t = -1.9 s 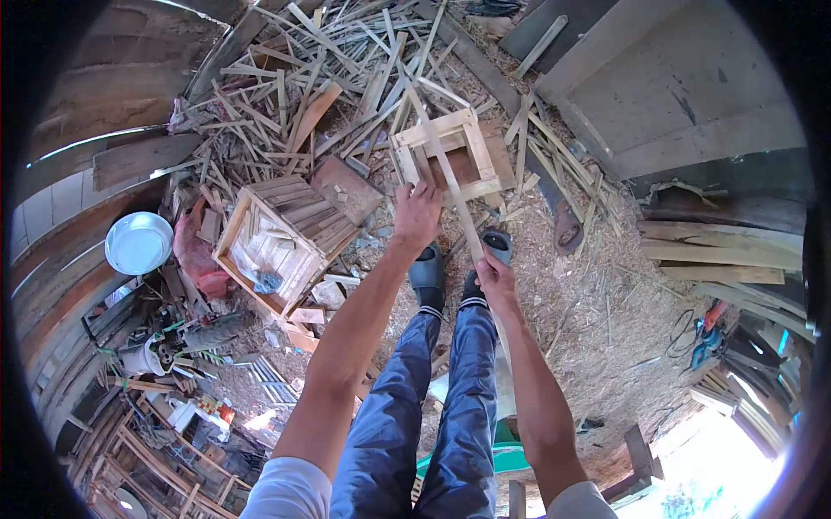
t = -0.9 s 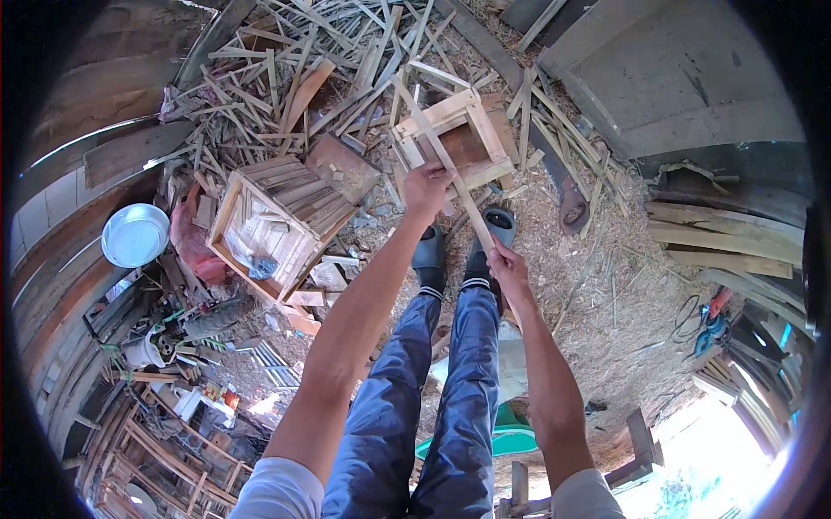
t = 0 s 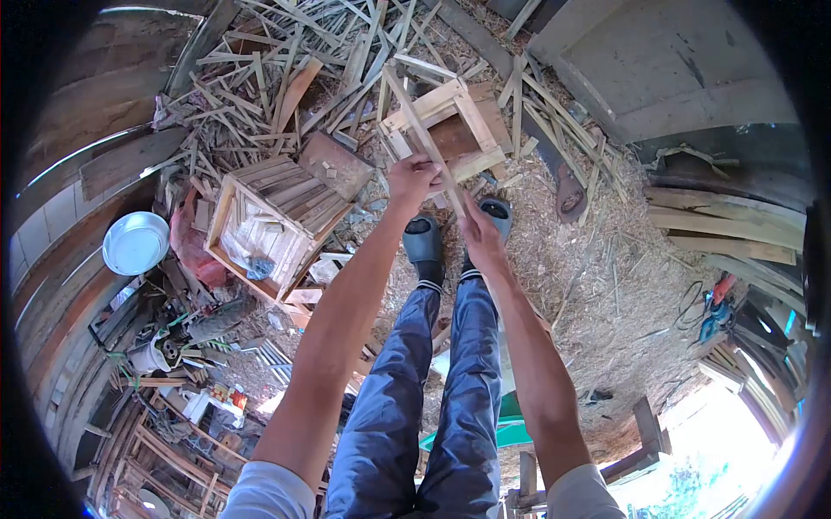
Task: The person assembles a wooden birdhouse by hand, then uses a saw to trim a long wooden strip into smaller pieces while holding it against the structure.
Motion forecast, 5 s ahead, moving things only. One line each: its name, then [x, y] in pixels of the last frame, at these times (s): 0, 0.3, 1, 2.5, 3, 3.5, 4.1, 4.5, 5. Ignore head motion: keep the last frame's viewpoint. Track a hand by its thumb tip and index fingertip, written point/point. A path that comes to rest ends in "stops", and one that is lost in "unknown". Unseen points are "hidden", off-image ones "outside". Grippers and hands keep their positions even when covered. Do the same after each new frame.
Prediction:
long thin wooden strip: [453, 195] [458, 188] outside [304, 218] [331, 206] [319, 206] [328, 246] [377, 266] [396, 290]
left hand: [439, 161]/[437, 155] [442, 149]/[439, 148] [452, 12]/[466, 17] [285, 242]/[277, 223] [281, 246]/[277, 228] [307, 215]/[307, 194] [394, 199]/[389, 190] [408, 217]/[408, 216] [418, 234]/[421, 235]
right hand: [466, 218]/[467, 195] [470, 209]/[468, 185] [543, 120]/[537, 62] [467, 115]/[462, 123] [472, 102]/[483, 109] [496, 102]/[506, 98] [501, 104]/[509, 99] [464, 108]/[474, 100] [435, 137]/[447, 123]

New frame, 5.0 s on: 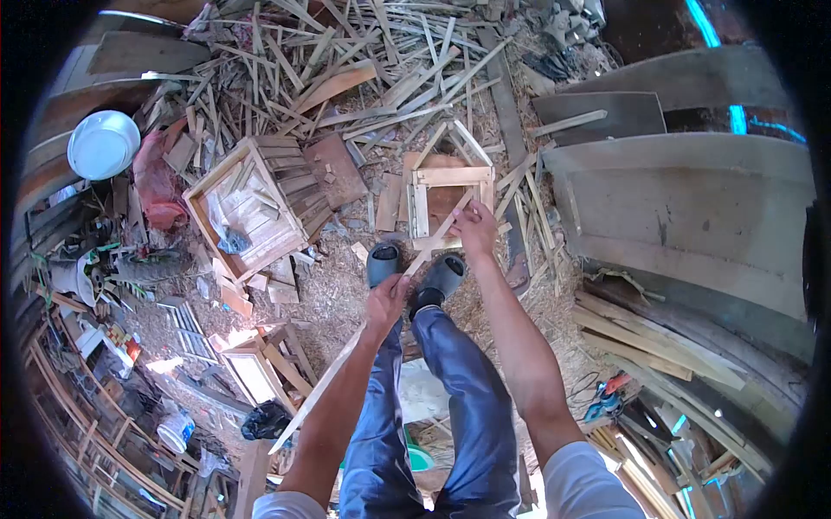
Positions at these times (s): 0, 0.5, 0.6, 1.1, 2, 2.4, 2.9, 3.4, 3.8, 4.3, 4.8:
long thin wooden strip: [371, 317] [400, 303] [412, 301] [407, 297] [379, 285] [392, 307] [396, 326] [400, 319] [402, 318] [412, 316] [413, 316]
wooden birdhouse frame: [449, 192] [449, 192] [449, 192] [449, 192] [466, 199] stops
left hand: [406, 276]/[404, 276] [447, 255]/[441, 255] [466, 253]/[459, 252] [446, 244]/[442, 243] [404, 246]/[404, 248] [436, 237]/[434, 239] [425, 275]/[424, 278] [425, 276]/[423, 278] [427, 273]/[425, 276] [431, 273]/[432, 278] [439, 259]/[434, 265]
right hand: [455, 207]/[467, 197] [507, 188]/[523, 174] [530, 188]/[546, 169] [504, 201]/[507, 193] [432, 214]/[448, 207] [491, 205]/[493, 198] [466, 214]/[472, 199] [460, 213]/[465, 204] stops

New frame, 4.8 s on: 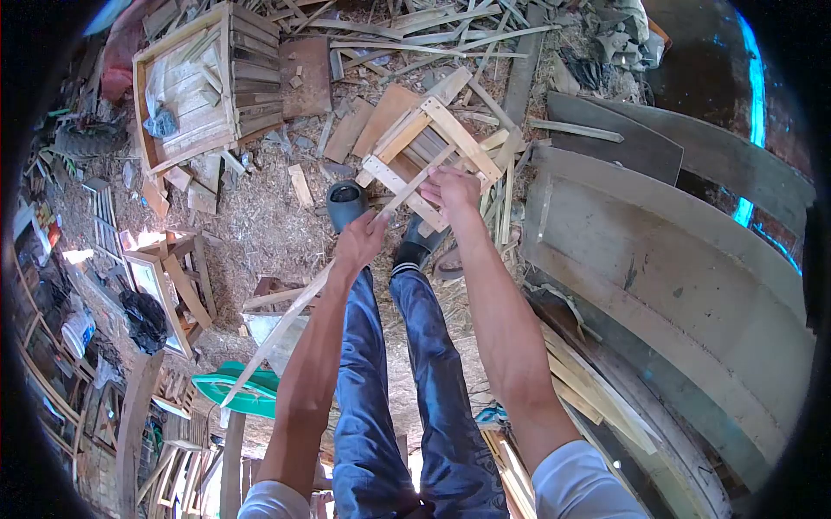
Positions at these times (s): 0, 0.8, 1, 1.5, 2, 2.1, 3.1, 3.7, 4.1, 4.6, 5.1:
long thin wooden strip: [331, 269] [317, 261] [313, 258] [324, 264] [326, 264] [325, 264] [328, 275] [326, 272] [332, 269] stops
left hand: [384, 210]/[375, 216] [395, 188]/[380, 197] [394, 186]/[381, 200] [400, 183]/[385, 196] [397, 187]/[385, 198] [397, 187]/[385, 198] [402, 190]/[389, 204] [399, 187]/[384, 203] [401, 188]/[385, 195] [401, 186]/[383, 194] [402, 187]/[389, 198]
right hand: [432, 164]/[434, 166] [427, 164]/[429, 164] [426, 165]/[427, 165] [425, 159]/[429, 161] [425, 161]/[427, 162] [424, 161]/[427, 163] [430, 166]/[429, 168] [446, 178]/[442, 175] [427, 176]/[426, 169] [424, 173]/[426, 167] [447, 187]/[448, 175]

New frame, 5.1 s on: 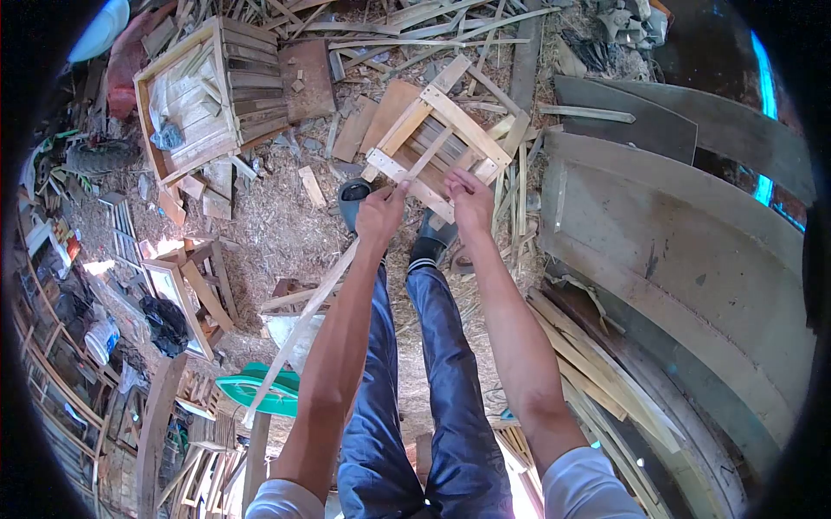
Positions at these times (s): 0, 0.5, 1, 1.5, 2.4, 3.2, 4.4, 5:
long thin wooden strip: [340, 266] [339, 268] [336, 268] [336, 267] [363, 267] [352, 275] [347, 277] [340, 275]
left hand: [407, 180]/[396, 193] [404, 180]/[391, 195] [400, 182]/[389, 194] [406, 183]/[393, 195] [425, 197]/[413, 208] [417, 190]/[407, 200] [412, 189]/[400, 205] [414, 190]/[400, 199]
right hand: [453, 178]/[454, 166] [436, 163]/[438, 151] [458, 148]/[459, 137] [475, 158]/[478, 147] [459, 170]/[463, 162] [451, 172]/[452, 154] stops

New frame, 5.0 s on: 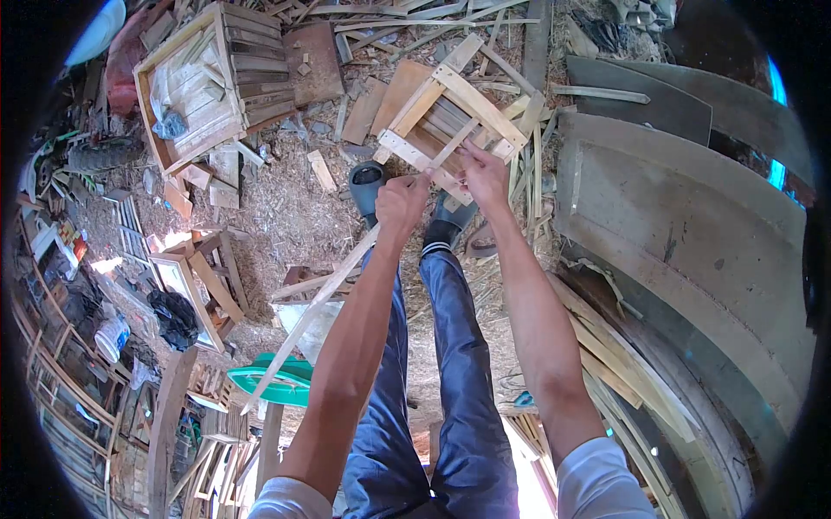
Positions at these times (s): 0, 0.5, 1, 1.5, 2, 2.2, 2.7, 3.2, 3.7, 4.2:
left hand: [429, 169]/[414, 179] [425, 165]/[408, 177] [416, 159]/[403, 174] [415, 159]/[402, 173] [422, 162]/[410, 175] [425, 163]/[411, 177] [424, 166]/[408, 177] [439, 176]/[425, 191] stops
right hand: [464, 152]/[464, 136] [458, 148]/[460, 131] [453, 141]/[455, 131] [453, 142]/[456, 131] [453, 144]/[458, 129] [456, 146]/[460, 132] [457, 158]/[458, 138] [486, 152]/[483, 134] stops

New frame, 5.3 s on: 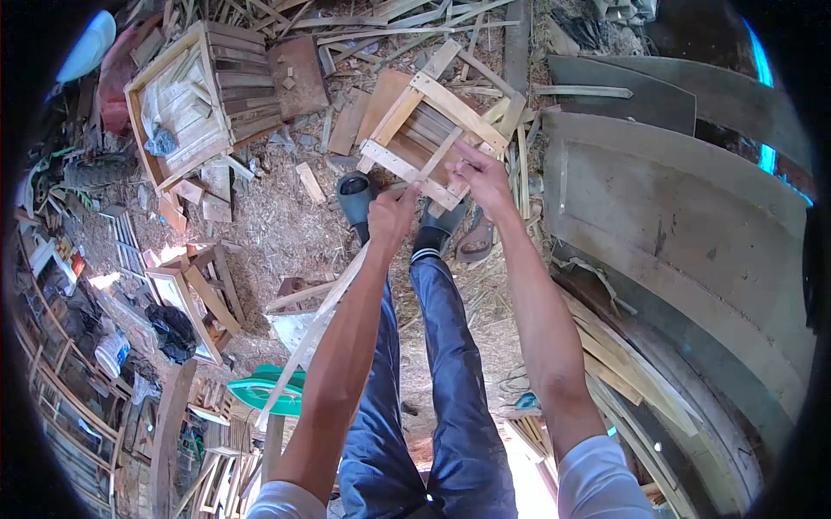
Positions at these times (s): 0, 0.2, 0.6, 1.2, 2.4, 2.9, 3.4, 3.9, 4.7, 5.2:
long thin wooden strip: [353, 269] [354, 269] [353, 271] [343, 265] [355, 255] [377, 244] [367, 233] [363, 240] [350, 245] [354, 240]
hand saw with brown handle: [480, 226] [480, 226] [480, 226] [480, 226] [480, 226] [480, 226] [492, 203] [490, 208] [538, 204] [561, 203]
left hand: [415, 182]/[403, 192] [418, 179]/[406, 190] [418, 180]/[403, 191] [405, 174]/[394, 186] [418, 178]/[404, 193] [422, 186]/[410, 201] [408, 174]/[401, 194] [404, 173]/[394, 194] [408, 165]/[398, 179] [403, 164]/[395, 178]
right hand: [457, 161]/[456, 139] [457, 161]/[456, 138] [458, 160]/[456, 138] [443, 154]/[443, 130] [487, 179]/[492, 166] [482, 240]/[499, 227] [484, 243]/[492, 235] [474, 248]/[477, 247] [523, 240]/[514, 241] [537, 244]/[526, 249]

